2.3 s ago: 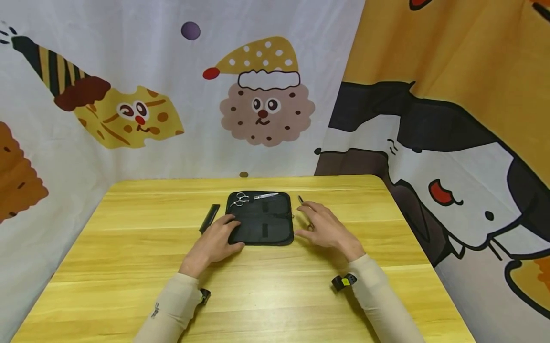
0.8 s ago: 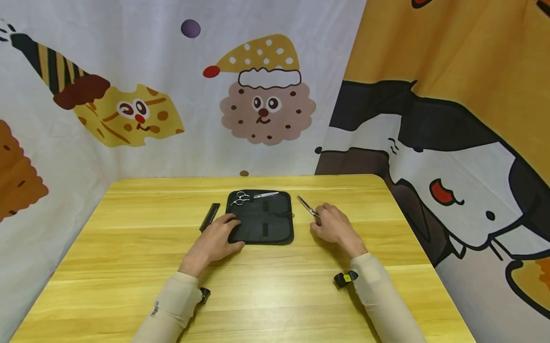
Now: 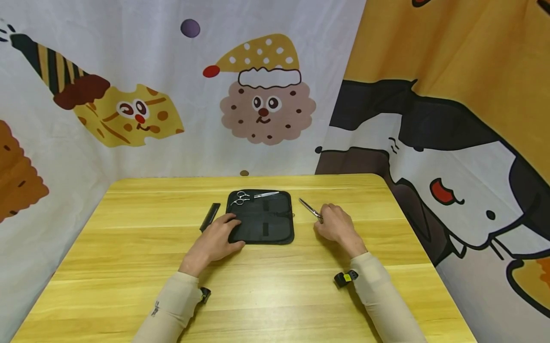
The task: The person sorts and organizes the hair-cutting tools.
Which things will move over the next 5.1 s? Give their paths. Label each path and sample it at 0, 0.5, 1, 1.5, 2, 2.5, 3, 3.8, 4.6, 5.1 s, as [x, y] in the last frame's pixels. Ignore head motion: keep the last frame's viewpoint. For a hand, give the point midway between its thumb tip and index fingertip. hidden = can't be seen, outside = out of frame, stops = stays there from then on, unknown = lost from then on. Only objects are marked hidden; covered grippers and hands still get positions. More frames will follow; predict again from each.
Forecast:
silver hair-cutting scissors: [315, 212] [315, 215] [315, 214] [315, 210] [314, 203] [302, 205] [287, 212] [274, 227] stops
right hand: [323, 222] [326, 225] [326, 225] [325, 220] [320, 212] [312, 212] [301, 217] [289, 228] stops

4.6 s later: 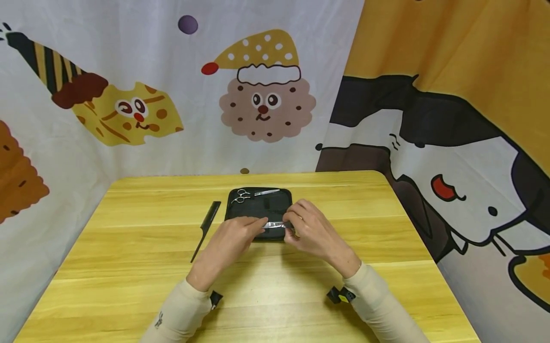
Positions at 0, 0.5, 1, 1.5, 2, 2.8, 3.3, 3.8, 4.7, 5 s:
silver hair-cutting scissors: [275, 225] [276, 223] [277, 220] [274, 218] [269, 219] [263, 223] [264, 225] [266, 226] [268, 224] [270, 222]
right hand: [288, 224] [290, 226] [287, 218] [287, 215] [284, 213] [279, 220] [281, 221] [282, 224] [284, 220] [286, 219]

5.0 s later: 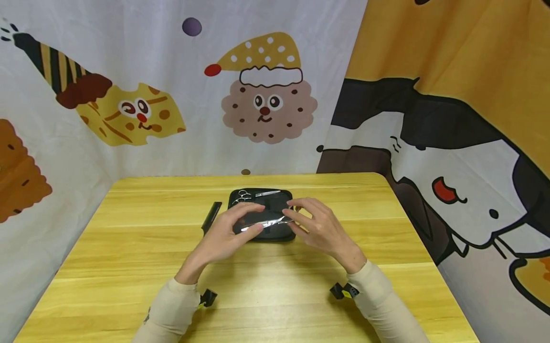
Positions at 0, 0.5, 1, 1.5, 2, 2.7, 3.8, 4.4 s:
silver hair-cutting scissors: [271, 223] [274, 220] [278, 215] [285, 209] [293, 205] stops
left hand: [265, 219] [265, 215] [258, 215] [247, 219] [242, 222] [236, 224] stops
right hand: [287, 219] [290, 216] [294, 213] [301, 208] [307, 206] stops

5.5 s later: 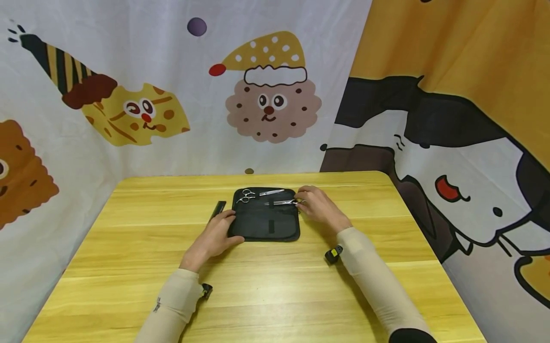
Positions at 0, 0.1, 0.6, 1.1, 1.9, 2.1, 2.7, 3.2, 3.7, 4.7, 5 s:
silver hair-cutting scissors: [286, 202] [285, 202] [282, 202] [278, 203] [267, 204] stops
right hand: [296, 202] [296, 201] [292, 200] [289, 200] [277, 202] [276, 202] [274, 202] [280, 203] [291, 217] [293, 224] [293, 225]

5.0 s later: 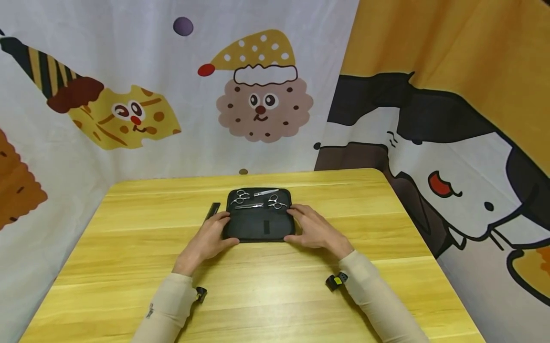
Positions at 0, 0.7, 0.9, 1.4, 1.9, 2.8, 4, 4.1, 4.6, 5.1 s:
black tail comb: [211, 213] [211, 213] [211, 213] [211, 213] [208, 232] [207, 232] [207, 238] [207, 237] [209, 232] [226, 224]
left hand: [234, 228] [232, 225] [226, 223] [211, 230] [207, 237] [200, 240] [192, 255] [193, 254] [194, 246] [211, 231]

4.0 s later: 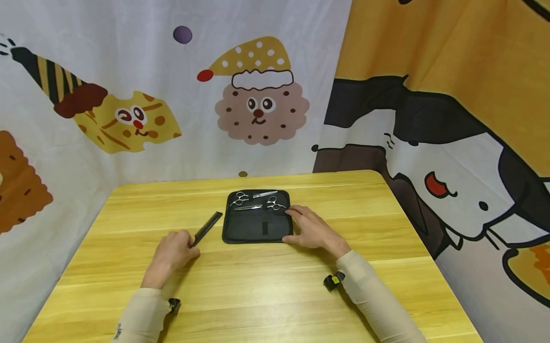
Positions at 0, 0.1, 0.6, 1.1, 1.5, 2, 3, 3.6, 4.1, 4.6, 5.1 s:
black tail comb: [201, 233] [201, 233] [203, 228] [218, 218] [236, 211] [245, 212] [246, 215] [250, 220] stops
left hand: [192, 255] [192, 254] [193, 246] [210, 231] [227, 226] [236, 224] [236, 223] [244, 229] [244, 229] [245, 229] [248, 225]

